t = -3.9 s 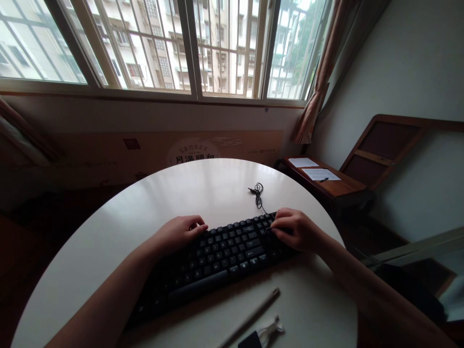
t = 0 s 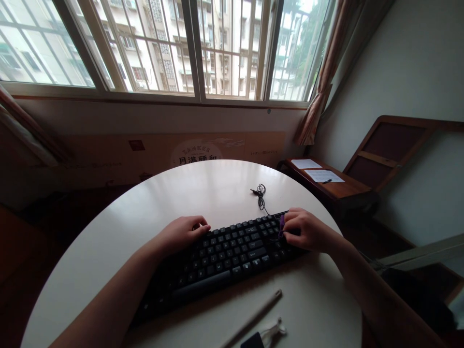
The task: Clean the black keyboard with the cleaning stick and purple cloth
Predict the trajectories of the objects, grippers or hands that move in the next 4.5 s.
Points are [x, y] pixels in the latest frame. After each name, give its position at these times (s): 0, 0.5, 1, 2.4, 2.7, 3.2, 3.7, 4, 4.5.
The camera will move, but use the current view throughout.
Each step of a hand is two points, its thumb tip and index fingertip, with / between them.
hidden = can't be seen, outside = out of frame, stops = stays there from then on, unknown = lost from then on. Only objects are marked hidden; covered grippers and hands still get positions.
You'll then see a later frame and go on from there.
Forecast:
purple cloth: [281, 224] [278, 225] hidden [317, 218] [293, 217] [293, 215] [308, 214] [295, 216] [294, 216]

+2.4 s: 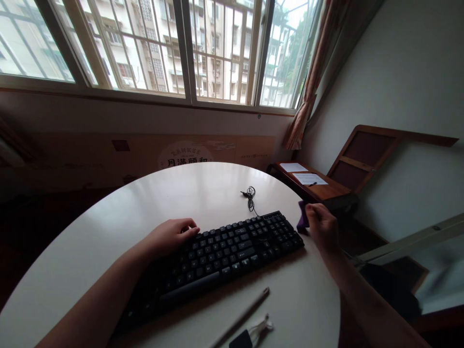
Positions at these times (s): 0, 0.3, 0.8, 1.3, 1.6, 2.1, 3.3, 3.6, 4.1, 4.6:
purple cloth: [302, 217] [280, 217] [280, 216] [294, 214] [282, 216] [282, 216] [284, 217] [289, 224] [285, 220] [278, 217]
right hand: [305, 209]/[301, 210] [281, 227]/[275, 225] [281, 225]/[276, 225] [302, 210]/[298, 214] [286, 224]/[281, 222] [286, 222]/[281, 223] [291, 221]/[286, 223] [293, 224]/[290, 229] [292, 223]/[287, 225] [287, 221]/[282, 221]

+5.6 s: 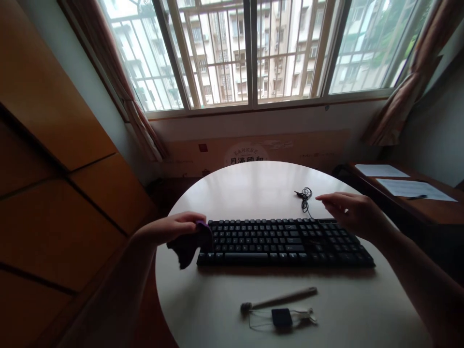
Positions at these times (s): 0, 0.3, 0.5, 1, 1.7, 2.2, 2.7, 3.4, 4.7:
purple cloth: [191, 243] [190, 255] [192, 255] [187, 266] [195, 259] [193, 257] [189, 259] [196, 256] [203, 252]
left hand: [200, 227]/[202, 227] [207, 241]/[203, 242] [215, 240]/[209, 241] [181, 257]/[178, 250] [213, 240]/[212, 223] [212, 240]/[216, 223] [204, 243]/[216, 221] [214, 239]/[218, 218] [216, 240]/[218, 224]

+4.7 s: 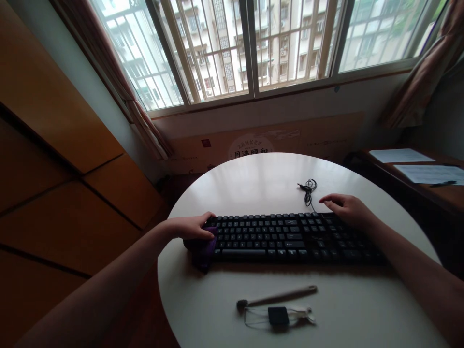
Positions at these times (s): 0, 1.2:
left hand: [214, 237]/[217, 220] [218, 240]/[217, 238]

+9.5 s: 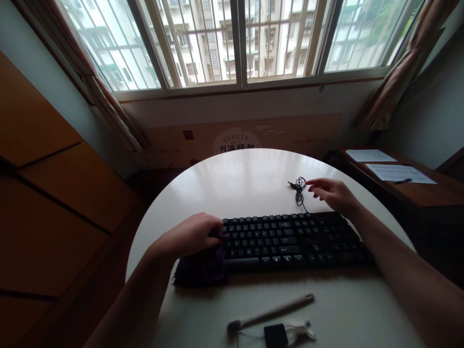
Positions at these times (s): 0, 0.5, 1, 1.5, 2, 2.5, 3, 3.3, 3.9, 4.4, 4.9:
purple cloth: [202, 265] [209, 266] [210, 266] [211, 264] [219, 266] [219, 266] [220, 263] [220, 268] [225, 268] [227, 265] [228, 264]
left hand: [218, 242]/[216, 243] [229, 246]/[229, 245] [228, 242]/[228, 241] [229, 240]/[229, 240] [237, 242]/[236, 241] [235, 242]/[234, 241] [236, 239]/[237, 239] [241, 246]/[240, 245] [243, 242]/[244, 243] [242, 241]/[242, 240] [243, 239]/[243, 238]
right hand: [312, 189]/[306, 184] [309, 192]/[302, 189] [310, 193]/[303, 189] [309, 194]/[303, 190] stops

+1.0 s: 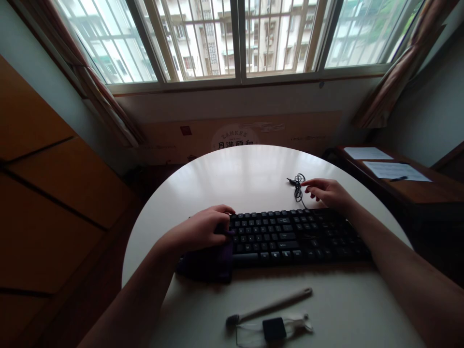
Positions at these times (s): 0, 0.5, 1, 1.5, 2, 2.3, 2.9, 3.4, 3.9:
purple cloth: [207, 262] [208, 260] [216, 262] [217, 262] [218, 260] [218, 264] [223, 264] [224, 262] [225, 260]
left hand: [225, 238]/[226, 238] [226, 236]/[227, 236] [235, 238]/[234, 238] [233, 238]/[232, 237] [234, 235]/[235, 235] [239, 242]/[237, 241] [241, 238]/[242, 239] [240, 237]/[240, 236] [241, 235]/[241, 235]

